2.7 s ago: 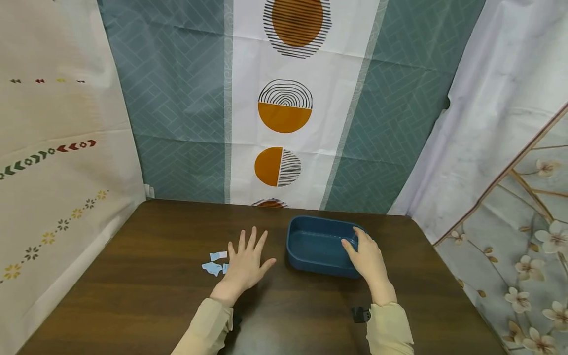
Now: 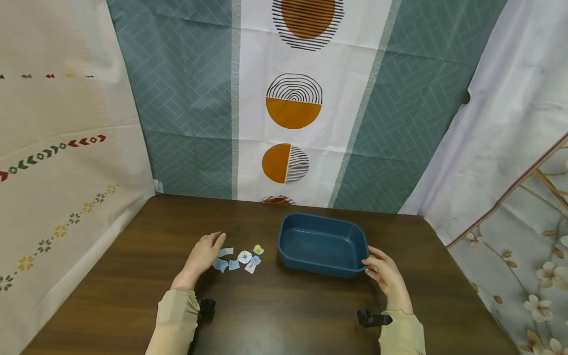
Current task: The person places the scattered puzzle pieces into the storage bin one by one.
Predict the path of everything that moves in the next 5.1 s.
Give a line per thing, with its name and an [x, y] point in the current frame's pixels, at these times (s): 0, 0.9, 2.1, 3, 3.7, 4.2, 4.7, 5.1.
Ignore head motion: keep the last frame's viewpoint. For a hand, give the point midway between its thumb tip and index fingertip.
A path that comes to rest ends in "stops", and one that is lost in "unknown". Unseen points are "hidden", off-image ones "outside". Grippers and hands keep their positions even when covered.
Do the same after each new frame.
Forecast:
blue and pink rectangular puzzle piece: [225, 251] [225, 251] [222, 241] [223, 244] [252, 235] [300, 225] [333, 228] [341, 235]
left hand: [219, 235] [214, 245] [217, 243] [219, 244] [249, 235] [297, 225] [331, 228] [338, 234]

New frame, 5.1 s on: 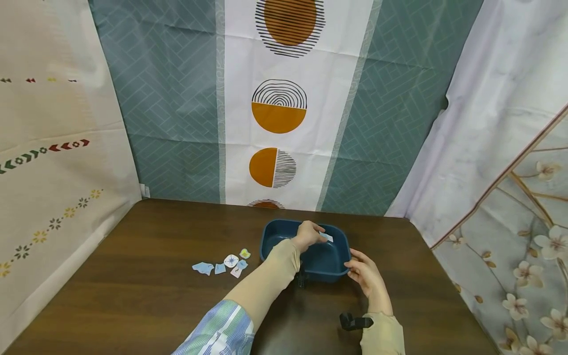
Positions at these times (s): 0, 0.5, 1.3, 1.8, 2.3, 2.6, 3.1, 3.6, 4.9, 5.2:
left hand: [324, 236] [324, 243] [322, 247] [323, 247] [315, 239] [290, 234] [252, 233] [224, 241] [202, 265] [202, 268]

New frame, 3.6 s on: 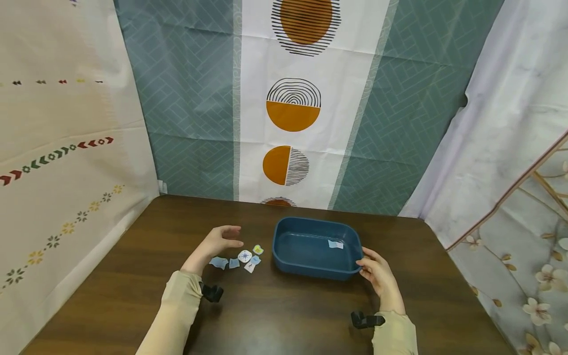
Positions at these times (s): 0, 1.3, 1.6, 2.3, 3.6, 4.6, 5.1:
irregular light blue puzzle piece: [218, 262] [218, 262] [218, 261] [217, 262] [213, 248] [224, 247] [256, 235]
left hand: [238, 236] [217, 260] [217, 262] [216, 264] [211, 249] [223, 247] [254, 235]

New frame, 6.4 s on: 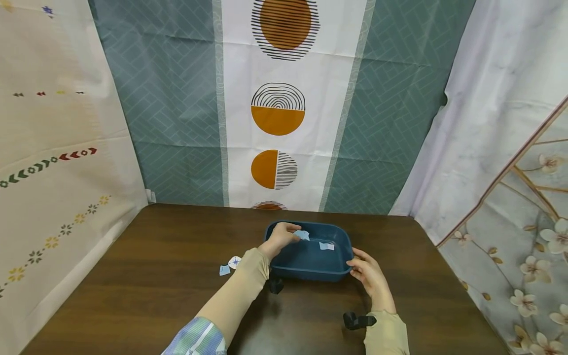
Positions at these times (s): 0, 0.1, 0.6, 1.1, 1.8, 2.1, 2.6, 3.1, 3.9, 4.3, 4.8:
irregular light blue puzzle piece: [302, 235] [304, 236] [310, 240] stops
left hand: [299, 234] [299, 235] [305, 239] [306, 242] [303, 240] [302, 238] [300, 237] [287, 230] [243, 239] [230, 249] [223, 267]

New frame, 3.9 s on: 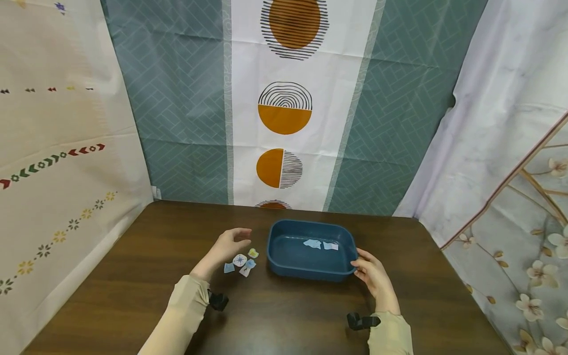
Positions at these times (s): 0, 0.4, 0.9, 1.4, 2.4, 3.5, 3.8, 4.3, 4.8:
small square blue puzzle piece: [229, 267] [229, 267] [229, 267] [229, 268] [225, 261] [224, 261] [225, 260] [231, 248] [252, 238]
left hand: [248, 238] [235, 247] [228, 264] [226, 270] [221, 266] [221, 262] [222, 260] [228, 249] [249, 237]

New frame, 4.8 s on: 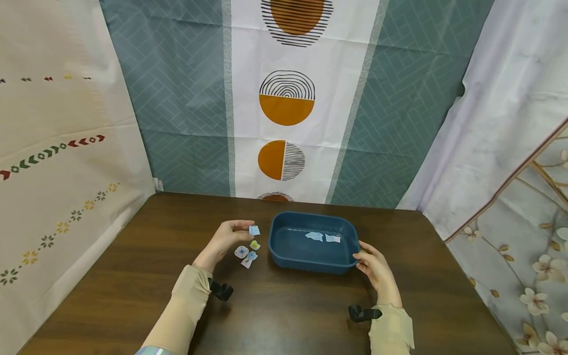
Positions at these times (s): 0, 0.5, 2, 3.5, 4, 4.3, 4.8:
small square blue puzzle piece: [254, 231] [282, 223] [300, 233] stops
left hand: [251, 230] [279, 221] [298, 233] [295, 225] [280, 217] [263, 217] [245, 231]

